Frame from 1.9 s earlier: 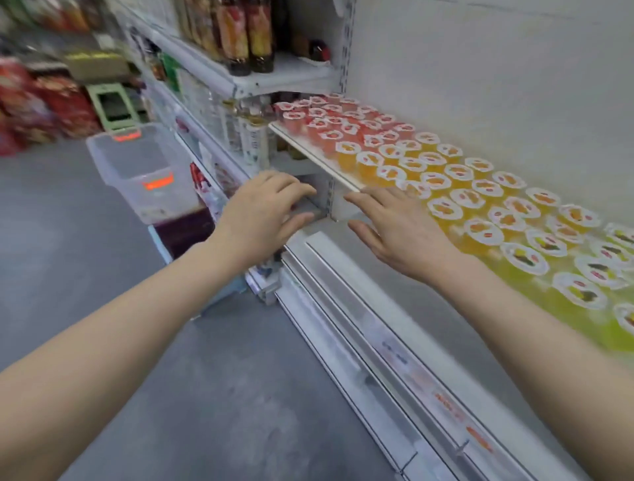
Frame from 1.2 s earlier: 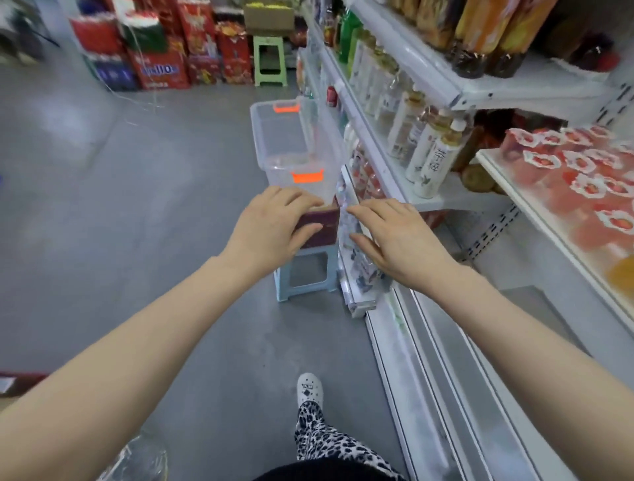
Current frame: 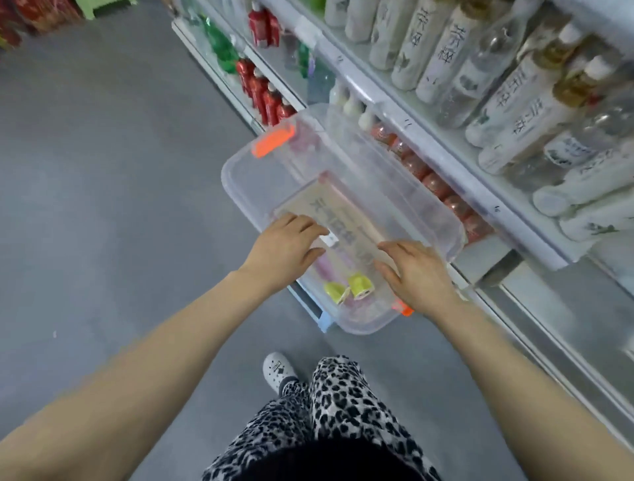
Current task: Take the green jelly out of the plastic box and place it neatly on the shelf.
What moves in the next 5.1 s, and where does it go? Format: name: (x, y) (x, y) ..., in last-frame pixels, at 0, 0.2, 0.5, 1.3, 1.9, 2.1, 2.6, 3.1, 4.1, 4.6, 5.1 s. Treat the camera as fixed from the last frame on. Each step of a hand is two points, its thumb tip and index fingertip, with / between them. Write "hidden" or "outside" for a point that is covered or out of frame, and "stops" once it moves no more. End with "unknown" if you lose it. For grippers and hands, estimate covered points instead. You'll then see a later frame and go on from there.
green jelly cup: (362, 287) (362, 287) (362, 287) (349, 271) (332, 232) (341, 227) (367, 202) (468, 244) outside hidden hidden
green jelly cup: (337, 293) (337, 293) (337, 293) (337, 293) (333, 287) (350, 260) (389, 241) (525, 313) hidden hidden hidden
left hand: (316, 253)/(318, 236) (327, 239)/(334, 223) (341, 228)/(353, 219) (346, 272)/(354, 276) (327, 231)/(340, 227) (332, 227)/(357, 218) (354, 213)/(375, 195) (447, 262)/(476, 239) outside unknown
right hand: (380, 265)/(382, 256) (385, 263)/(389, 253) (386, 266)/(393, 257) (386, 285)/(393, 271) (341, 283)/(345, 284) (343, 261)/(369, 264) (371, 238)/(408, 240) (493, 294)/(547, 308) unknown

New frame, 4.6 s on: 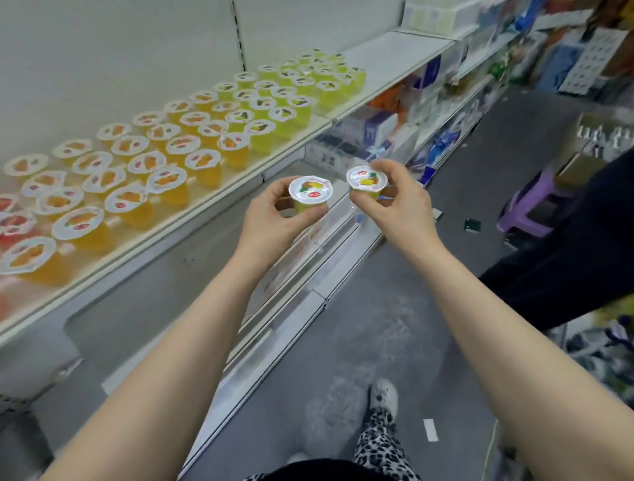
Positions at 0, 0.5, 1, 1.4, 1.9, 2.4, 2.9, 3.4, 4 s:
green jelly cup: (310, 192) (366, 99) (354, 28) (330, 25) (333, 18) (377, 57) (371, 66) stops
green jelly cup: (367, 181) (404, 89) (401, 37) (367, 51) stops
left hand: (325, 209)/(311, 182) (377, 109)/(366, 92) (367, 36)/(351, 27) (343, 30)/(324, 21) (346, 23)/(326, 13) (389, 61)/(365, 55) (383, 71)/(357, 67) (332, 32)/(317, 33) (314, 49)/(298, 51)
right hand: (353, 191)/(367, 166) (393, 102)/(398, 83) (391, 46)/(396, 36) (359, 60)/(361, 51) (356, 63)/(354, 54) (367, 42)/(363, 48) (363, 36)/(360, 44) (333, 38)/(327, 37) (318, 53)/(316, 46)

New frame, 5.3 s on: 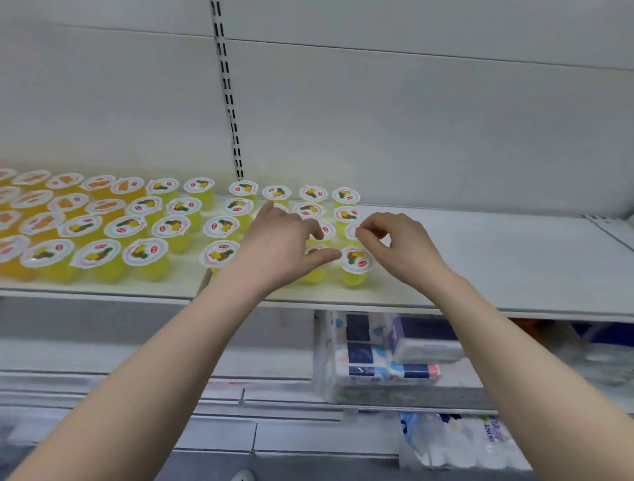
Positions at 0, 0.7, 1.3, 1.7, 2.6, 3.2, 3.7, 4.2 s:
left hand: (341, 250)/(317, 238) (330, 279)/(320, 243) (325, 225)/(322, 208) (324, 244)/(327, 219) (232, 193)/(236, 178) (243, 186)/(252, 178) (246, 195)/(248, 186) (247, 208)/(250, 193)
right hand: (359, 231)/(361, 244) (347, 272)/(357, 253) (353, 229)/(367, 226) (346, 239)/(360, 228) (278, 189)/(286, 183) (266, 188)/(280, 186) (259, 198)/(273, 198) (256, 213)/(271, 205)

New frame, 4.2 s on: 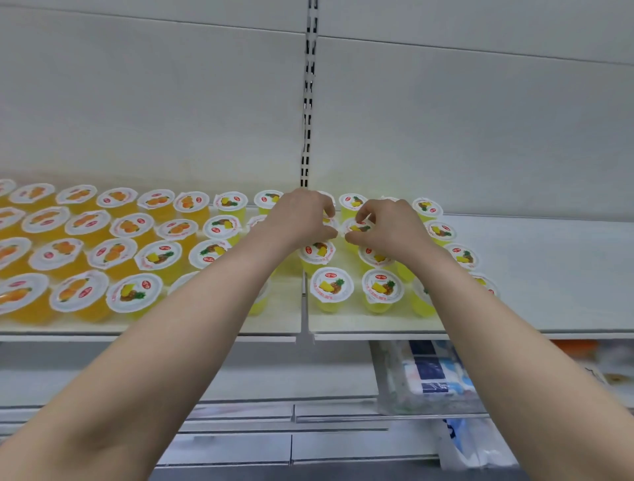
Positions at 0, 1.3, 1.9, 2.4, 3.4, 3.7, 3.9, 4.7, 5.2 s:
left hand: (336, 227)/(333, 209) (354, 299)/(334, 269) (339, 309)/(328, 275) (354, 310)/(326, 280) (326, 261)/(317, 242) (307, 251)/(302, 229) (249, 222)/(247, 204) (235, 203)/(239, 186) (229, 224)/(236, 212)
right hand: (347, 233)/(357, 221) (360, 278)/(381, 269) (370, 304)/(384, 280) (364, 298)/(383, 274) (355, 252)/(369, 242) (352, 227)/(365, 222) (315, 207)/(322, 199) (260, 199)/(270, 195) (246, 224)/(264, 213)

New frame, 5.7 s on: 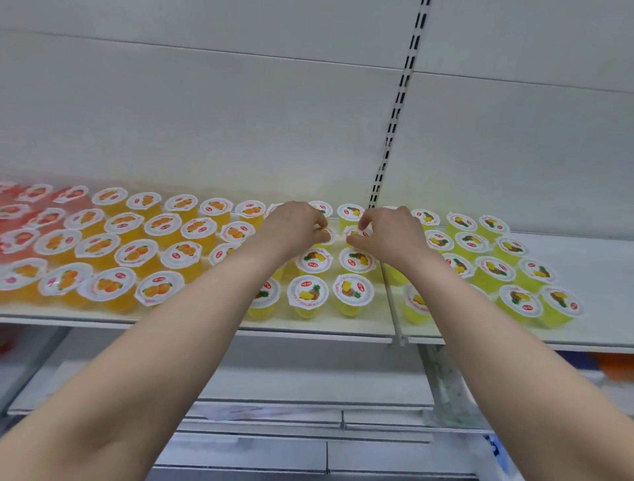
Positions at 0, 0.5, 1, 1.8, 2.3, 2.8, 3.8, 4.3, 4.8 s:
left hand: (330, 232)/(325, 221) (322, 236)/(322, 223) (320, 245)/(313, 246) (332, 307)/(318, 280) (277, 273)/(272, 257) (236, 282)/(235, 260) (220, 293)/(215, 266) (235, 211)/(235, 198) (250, 209)/(250, 200)
right hand: (350, 232)/(362, 228) (339, 259)/(353, 245) (351, 259)/(356, 255) (358, 307)/(363, 282) (321, 261)/(336, 250) (301, 260)/(317, 248) (239, 294)/(271, 278) (276, 220)/(285, 210) (275, 213)/(283, 206)

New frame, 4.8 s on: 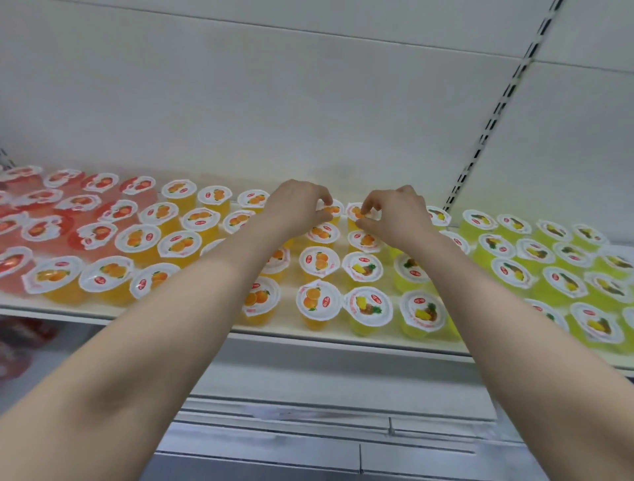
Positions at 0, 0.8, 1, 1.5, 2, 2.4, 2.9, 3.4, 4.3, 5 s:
left hand: (332, 210)/(328, 200) (330, 232)/(327, 216) (328, 235)/(327, 221) (333, 236)/(330, 219) (331, 231)/(329, 217) (328, 261)/(328, 249) (247, 206)/(248, 192) (256, 200)/(254, 190) (246, 223)/(248, 211) (212, 259)/(218, 251)
right hand: (357, 215)/(363, 208) (348, 235)/(367, 228) (351, 236)/(371, 235) (354, 232)/(372, 228) (354, 238)/(362, 233) (350, 267)/(364, 255) (296, 212)/(302, 199) (277, 202)/(288, 199) (264, 221)/(284, 219) (246, 259)/(264, 254)

